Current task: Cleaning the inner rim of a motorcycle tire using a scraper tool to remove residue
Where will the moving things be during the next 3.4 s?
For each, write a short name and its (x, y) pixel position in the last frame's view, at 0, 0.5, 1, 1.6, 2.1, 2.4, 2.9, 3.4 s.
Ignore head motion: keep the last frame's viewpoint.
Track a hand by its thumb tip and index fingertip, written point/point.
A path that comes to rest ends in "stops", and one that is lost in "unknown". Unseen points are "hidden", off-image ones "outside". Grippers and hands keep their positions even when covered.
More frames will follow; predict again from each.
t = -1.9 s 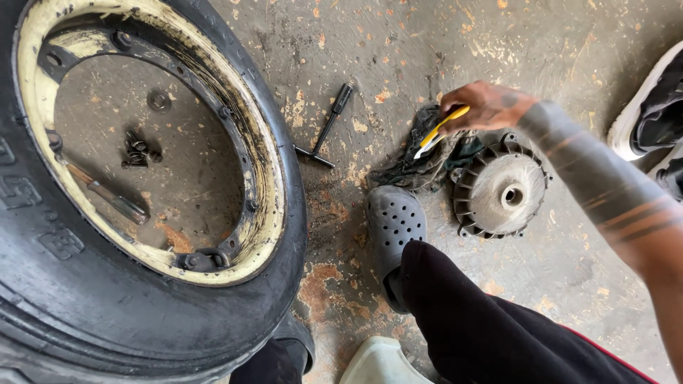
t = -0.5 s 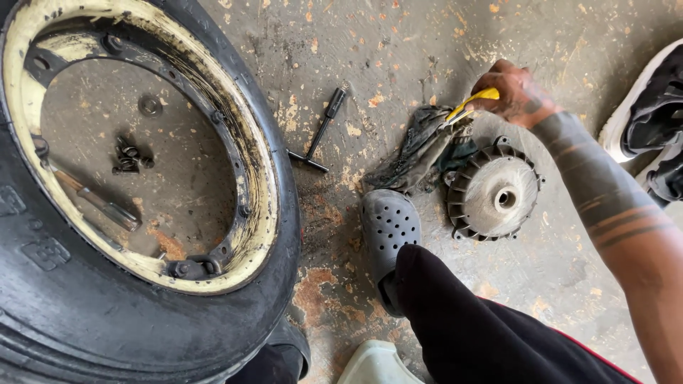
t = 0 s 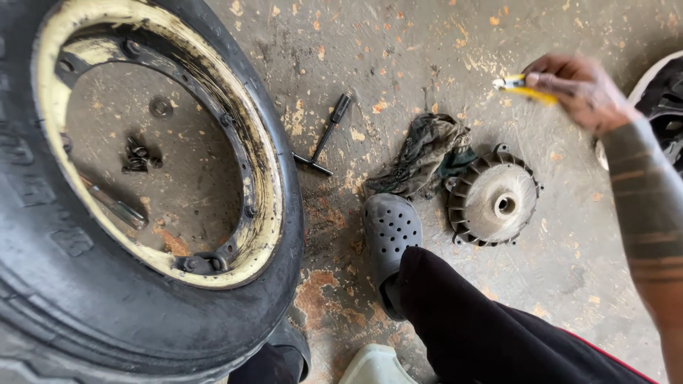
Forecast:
black tire with cream rim: hidden (127, 167) (137, 192) (129, 192) (126, 187) (127, 188) (141, 203) (145, 185)
yellow utility knife scraper: (528, 89) (445, 147) (299, 134) (285, 132) (281, 131) (292, 151) (198, 49) (223, 50)
right hand: (532, 86)/(525, 83) (453, 141)/(423, 172) (305, 130)/(306, 124) (289, 125)/(293, 128) (284, 123)/(287, 122) (295, 152)/(300, 145) (213, 47)/(215, 35) (225, 41)/(227, 31)

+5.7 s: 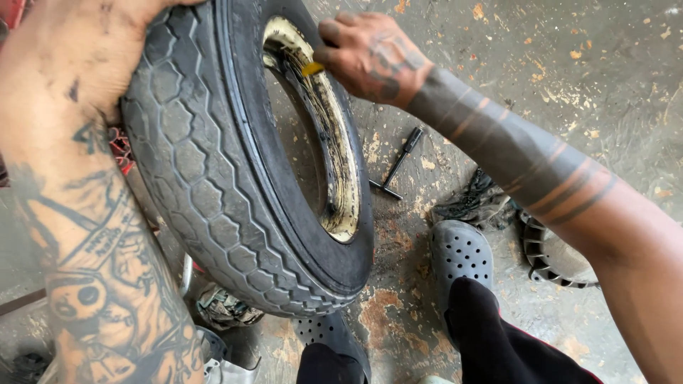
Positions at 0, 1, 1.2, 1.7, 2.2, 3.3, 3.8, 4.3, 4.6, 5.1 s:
yellow utility knife scraper: (316, 67) (311, 73) (314, 71) (330, 105) (324, 75) (341, 93) (343, 117) (332, 105) (339, 112) (336, 107)
left hand: (99, 1)/outside (161, 1)/outside (161, 1)/outside (157, 0)/outside outside outside outside (156, 6)/outside (156, 5)/outside (154, 10)/(146, 1)
right hand: (317, 54)/(331, 52) (321, 65)/(331, 66) (326, 59)/(325, 58) (341, 76)/(349, 89) (327, 59)/(339, 58) (341, 78)/(354, 82) (345, 105)/(354, 108) (338, 90)/(342, 94) (337, 100)/(349, 98) (338, 93)/(346, 94)

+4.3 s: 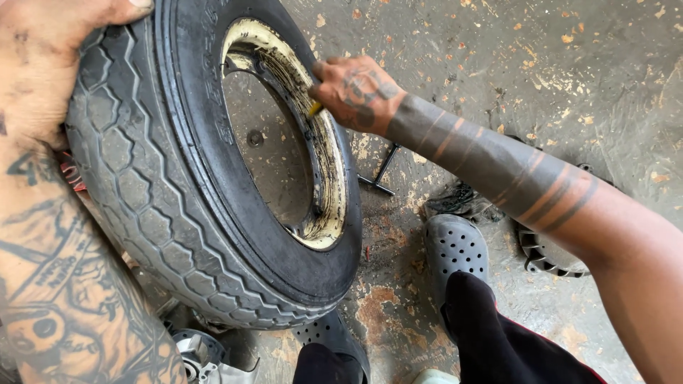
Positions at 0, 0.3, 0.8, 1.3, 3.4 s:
yellow utility knife scraper: (317, 107) (324, 113) (321, 108) (328, 106) (494, 246)
right hand: (322, 91)/(326, 95) (322, 102)/(334, 99) (321, 94)/(330, 95) (332, 101)/(337, 102) (500, 272)/(494, 247)

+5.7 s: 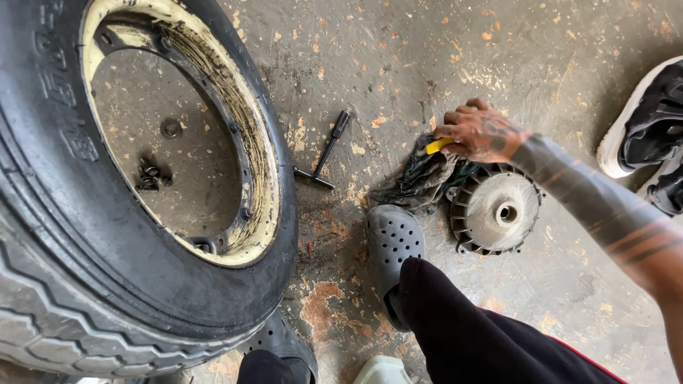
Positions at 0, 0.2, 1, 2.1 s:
black tire with cream rim: hidden hidden (125, 161) (137, 211)
yellow utility knife scraper: (441, 144) (442, 137) (445, 142) (373, 105)
right hand: (444, 148)/(440, 136) (445, 145)/(440, 132) (457, 144)/(455, 140) (378, 117)/(375, 107)

